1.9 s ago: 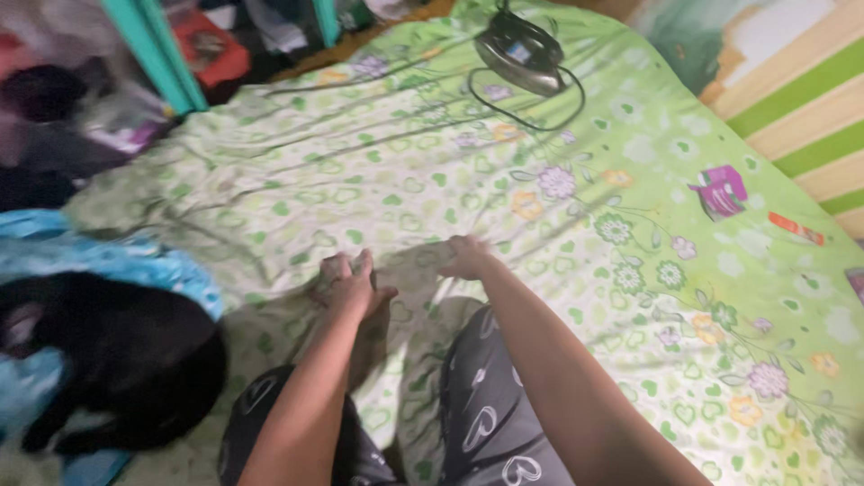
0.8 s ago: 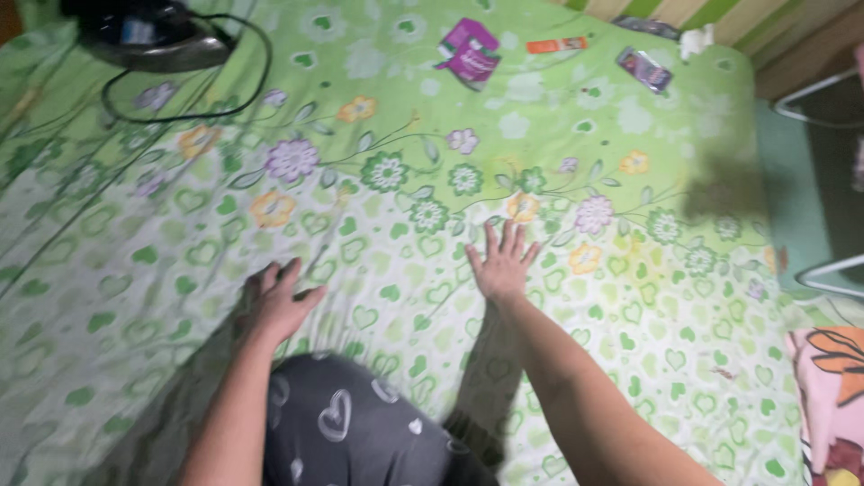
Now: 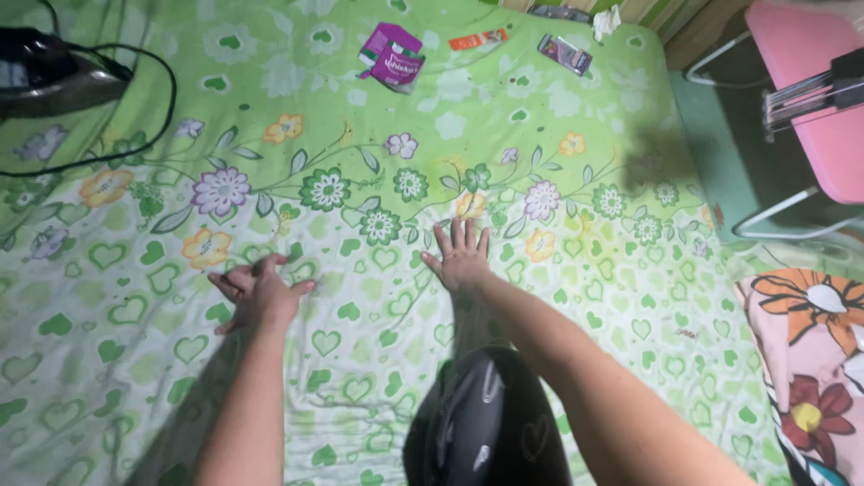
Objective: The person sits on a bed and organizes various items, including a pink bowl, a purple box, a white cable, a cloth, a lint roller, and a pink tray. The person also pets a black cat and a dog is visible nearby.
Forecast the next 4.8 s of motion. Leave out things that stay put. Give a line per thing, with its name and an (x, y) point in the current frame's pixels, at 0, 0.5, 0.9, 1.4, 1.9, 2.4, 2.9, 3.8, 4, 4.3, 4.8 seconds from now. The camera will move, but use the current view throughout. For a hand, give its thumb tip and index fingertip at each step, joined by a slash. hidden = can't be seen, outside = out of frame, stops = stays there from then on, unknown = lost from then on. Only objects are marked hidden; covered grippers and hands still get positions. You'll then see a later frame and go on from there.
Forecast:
purple Whiskas pouches: (391, 57) (391, 57) (391, 57) (388, 41) (394, 133) (317, 227) (316, 193) (307, 236) (255, 270) (114, 389) outside
long orange sachet: (478, 40) (478, 40) (478, 40) (478, 40) (468, 89) (428, 160) (374, 108) (373, 207) (295, 281) (131, 405) outside
left hand: (314, 287)/(284, 258) (401, 247)/(384, 222) (414, 137)/(381, 99) (391, 76)/(381, 39) (396, 152)/(387, 135) (339, 241)/(325, 230) (328, 199)/(318, 202) (316, 244)/(310, 238) (272, 288)/(261, 278) (70, 440)/(55, 427) outside
right hand: (422, 255)/(438, 223) (440, 223)/(452, 208) (462, 125)/(474, 108) (455, 61)/(467, 42) (442, 117)/(456, 99) (415, 192)/(414, 174) (386, 115)/(386, 106) (365, 194)/(359, 198) (285, 264)/(273, 266) (101, 395)/(96, 400) outside

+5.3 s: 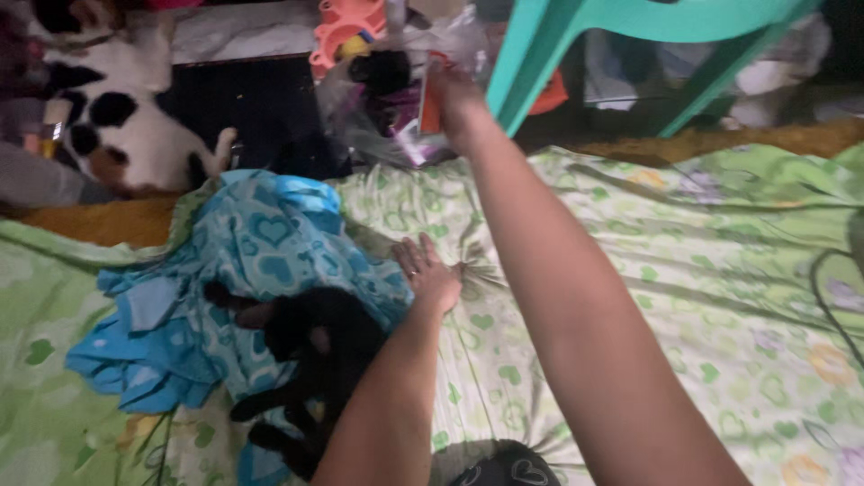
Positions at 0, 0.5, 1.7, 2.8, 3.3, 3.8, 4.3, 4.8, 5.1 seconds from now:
purple Whiskas pouches: (402, 111) (429, 119) (429, 119) (429, 119) (429, 119) hidden hidden hidden hidden
left hand: (462, 261)/(419, 234) (466, 260)/(424, 234) (619, 377)/(606, 325) (501, 277)/(475, 248) (599, 346)/(599, 316) outside outside outside outside
right hand: (432, 62)/(420, 64) (473, 165)/(479, 146) outside (537, 248)/(553, 224) outside outside outside outside outside

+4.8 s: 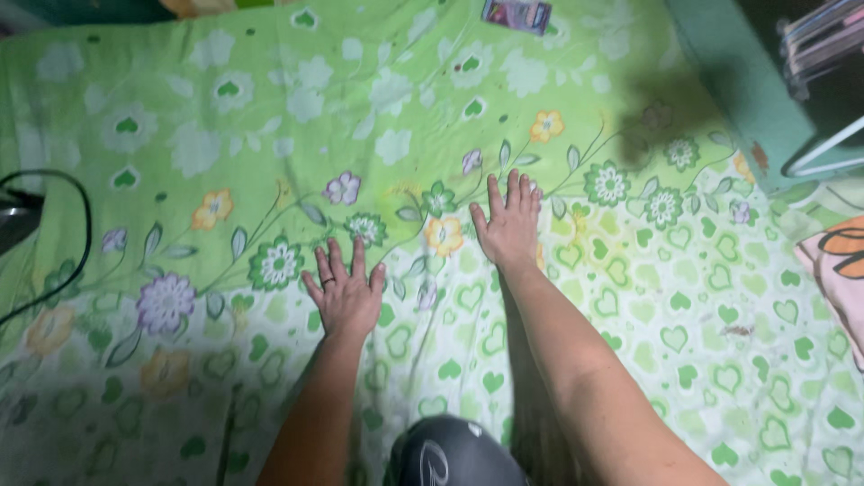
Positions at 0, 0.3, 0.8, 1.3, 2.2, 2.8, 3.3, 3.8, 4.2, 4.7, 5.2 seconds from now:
purple snack wrapper with striped ends: (516, 15) (516, 15) (516, 7) (432, 82) (429, 85) (408, 117) (338, 281) (316, 368) (282, 422) (226, 484) outside
purple snack wrapper with striped ends: outside outside outside outside (451, 30) (428, 80) (338, 251) (316, 326) (265, 357) (187, 413) outside
left hand: (382, 269)/(357, 237) (435, 173)/(420, 139) (438, 95)/(420, 63) (434, 96)/(432, 75) (432, 102)/(431, 79) (410, 137)/(413, 115) (363, 300)/(353, 275) (343, 392)/(323, 358) (323, 451)/(289, 419) outside/(193, 480) outside
right hand: (473, 207)/(494, 175) (482, 123)/(505, 100) (486, 42)/(503, 24) outside unknown

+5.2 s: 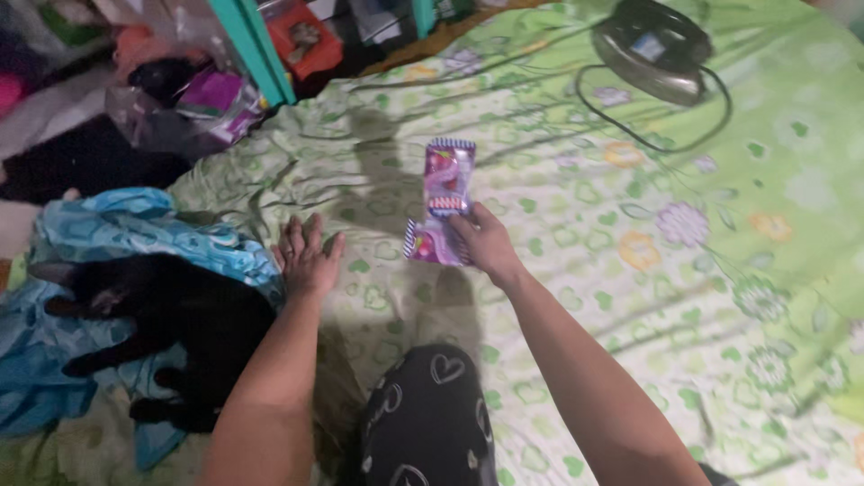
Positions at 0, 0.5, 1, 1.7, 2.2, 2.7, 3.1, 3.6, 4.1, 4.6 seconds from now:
purple snack wrapper with striped ends: (437, 243) (246, 121) (196, 93) (187, 129) (169, 68) (178, 68) (166, 65) (161, 50) (112, 27) (112, 27)
purple snack wrapper with striped ends: (448, 177) (224, 106) (208, 66) hidden hidden hidden hidden hidden hidden hidden
left hand: (344, 238)/(316, 214) (315, 209)/(292, 187) (313, 210)/(291, 188) (317, 212)/(295, 193) stops
right hand: (454, 217)/(455, 214) (234, 105)/(233, 116) (207, 64)/(220, 53) (213, 155)/(196, 111) (200, 67)/(187, 63) (214, 75)/(216, 66) (232, 105)/(203, 87) (221, 80)/(221, 81) (231, 117)/(221, 90) (214, 93)/(212, 91)

